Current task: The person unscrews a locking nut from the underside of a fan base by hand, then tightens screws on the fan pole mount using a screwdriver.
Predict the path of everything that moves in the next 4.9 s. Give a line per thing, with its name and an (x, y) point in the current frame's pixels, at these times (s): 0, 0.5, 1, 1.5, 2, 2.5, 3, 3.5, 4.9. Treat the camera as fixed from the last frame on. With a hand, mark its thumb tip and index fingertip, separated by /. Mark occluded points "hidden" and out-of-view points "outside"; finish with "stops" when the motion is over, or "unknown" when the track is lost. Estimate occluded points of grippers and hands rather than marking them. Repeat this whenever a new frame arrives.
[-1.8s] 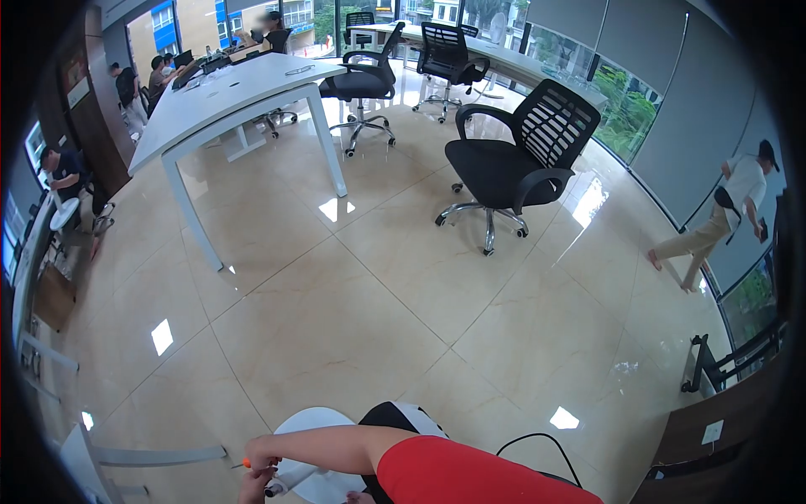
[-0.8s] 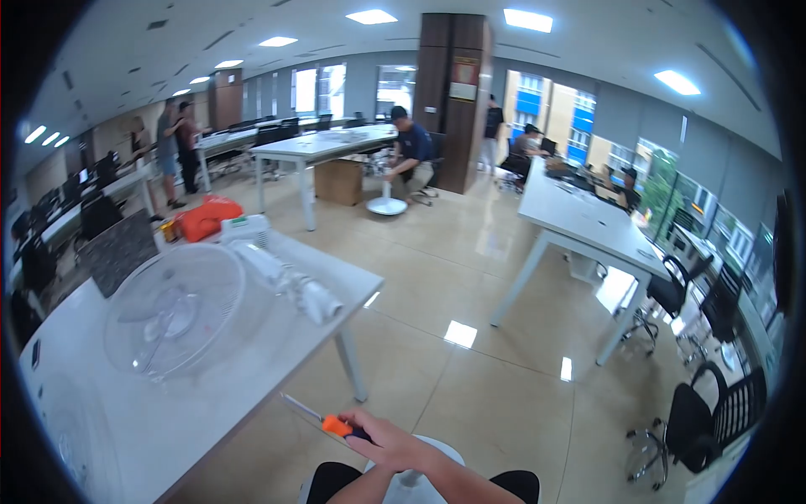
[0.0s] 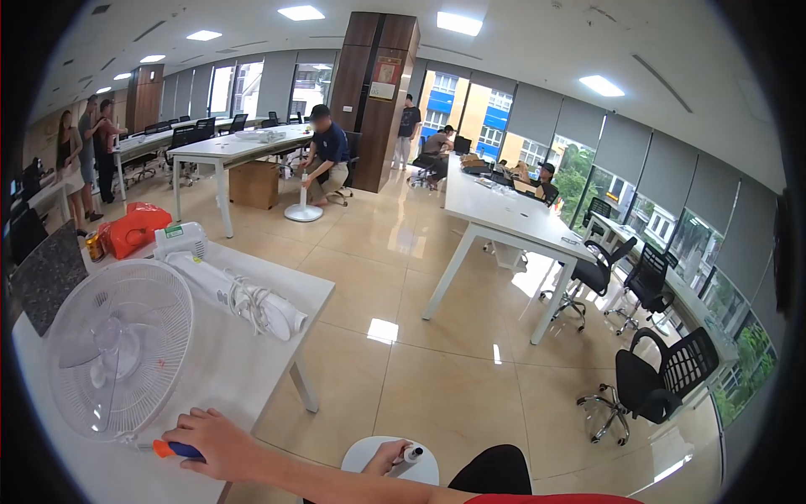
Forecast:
right hand: (193, 468)/(175, 443) (387, 425)/(389, 421) (407, 431)/(410, 441) (410, 432)/(409, 443) (412, 430)/(415, 439) (409, 434)/(412, 443) stops

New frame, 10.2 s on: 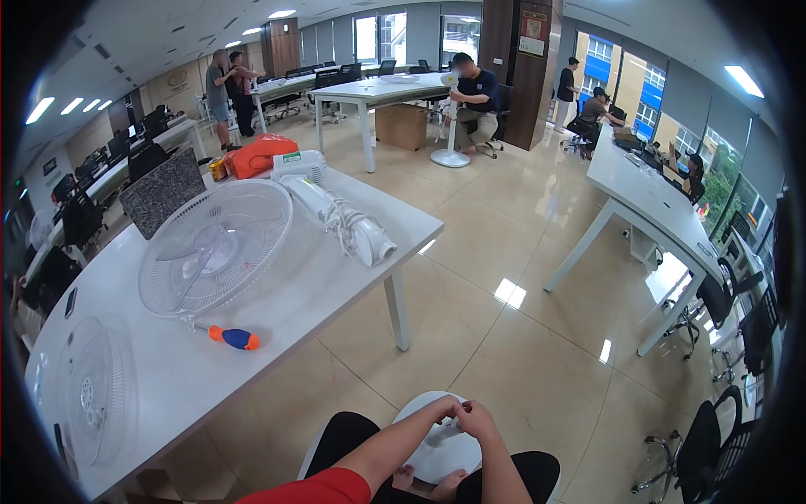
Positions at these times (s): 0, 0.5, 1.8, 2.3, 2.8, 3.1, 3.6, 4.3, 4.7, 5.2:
chrome metal tube: hidden hidden (496, 430) (526, 423) (534, 418) (540, 416) (531, 406) (529, 410) (534, 408) (519, 447)
left hand: (472, 410)/(471, 409) (466, 416)/(470, 415) (458, 407)/(463, 410) (455, 404)/(457, 400) (459, 403)/(462, 395) (469, 399)/(472, 389) (472, 413)/(473, 397) (477, 386)/(477, 383) (466, 387)/(463, 387) (392, 437)/(378, 435)
right hand: (454, 406)/(464, 408) (457, 409)/(466, 407) (471, 432)/(473, 422) (486, 423)/(489, 410) (492, 415)/(495, 398) (498, 411)/(501, 393) (490, 409)/(492, 391) (492, 408)/(494, 391) (504, 401)/(505, 383) (565, 354)/(562, 335)

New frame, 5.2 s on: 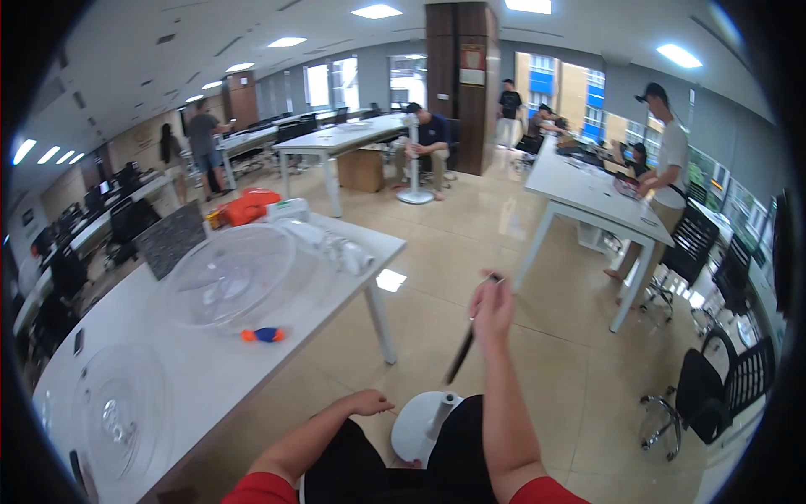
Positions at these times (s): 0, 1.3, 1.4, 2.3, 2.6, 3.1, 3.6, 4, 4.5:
chrome metal tube: (469, 338) (195, 385) (195, 387) (188, 342) (189, 341) (203, 353) (202, 343) stops
small white plastic fitting: hidden (178, 385) (175, 381) (178, 349) stops
left hand: (394, 406)/(382, 410) (172, 390)/(171, 384) (168, 386)/(168, 382) (174, 349)/(173, 351) (176, 350)/(172, 349) (187, 353)/(173, 338) (391, 407)/(391, 393) (455, 405)/(452, 397) (450, 410)/(448, 408)
right hand: (483, 282)/(480, 274) (205, 425)/(198, 416) (205, 430)/(195, 424) (199, 384)/(192, 374) (203, 387)/(196, 370) (218, 401)/(209, 374) (434, 375)/(435, 371) (444, 399)/(448, 399) (450, 380)/(447, 381)

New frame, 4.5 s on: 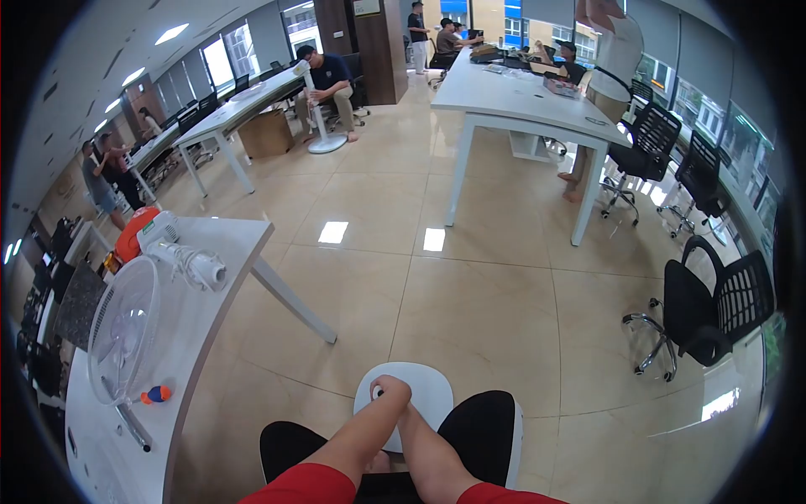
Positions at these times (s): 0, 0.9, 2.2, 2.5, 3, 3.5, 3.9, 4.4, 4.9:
round white fan base with pole: (403, 406) (553, 148) (375, 500) outside outside outside outside stops
left hand: (389, 407)/(387, 403) (383, 493)/(348, 463) (181, 464)/(184, 441) outside outside outside outside outside outside
right hand: (371, 381)/(370, 379) (452, 351)/(447, 274) outside/(504, 482) outside/(509, 486) outside outside outside outside outside

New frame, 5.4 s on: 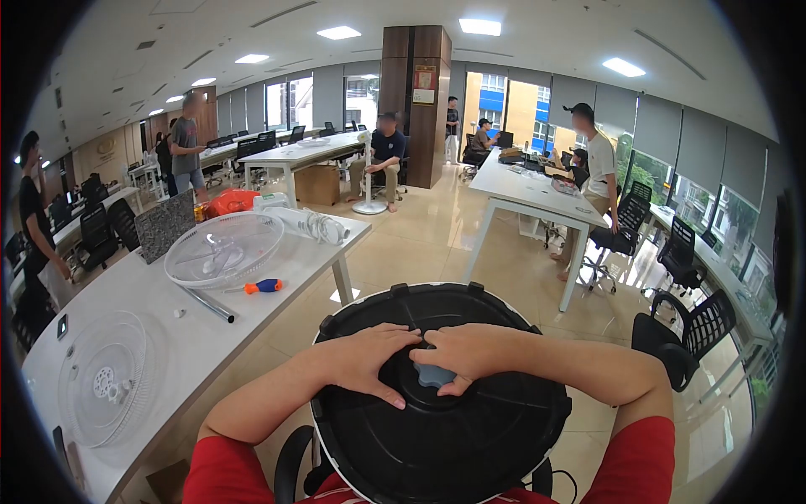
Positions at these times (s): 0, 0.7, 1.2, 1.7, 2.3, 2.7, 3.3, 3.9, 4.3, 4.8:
grey-blue lobed locking nut: (436, 372) (445, 381) (448, 382) (450, 385) (439, 377) (439, 370) (441, 372) (447, 365) (446, 373) (444, 377)
left hand: (399, 405)/(420, 335) (395, 405)/(438, 343) (399, 403)/(444, 343) unknown
right hand: (442, 395)/(418, 358) (465, 400)/(427, 379) (463, 405)/(441, 390) (448, 405)/(440, 390) (438, 399)/(422, 354) (425, 390)/(419, 366) (433, 388)/(424, 367) (457, 440)/(447, 436) (446, 369)/(449, 358) (445, 399)/(434, 360)

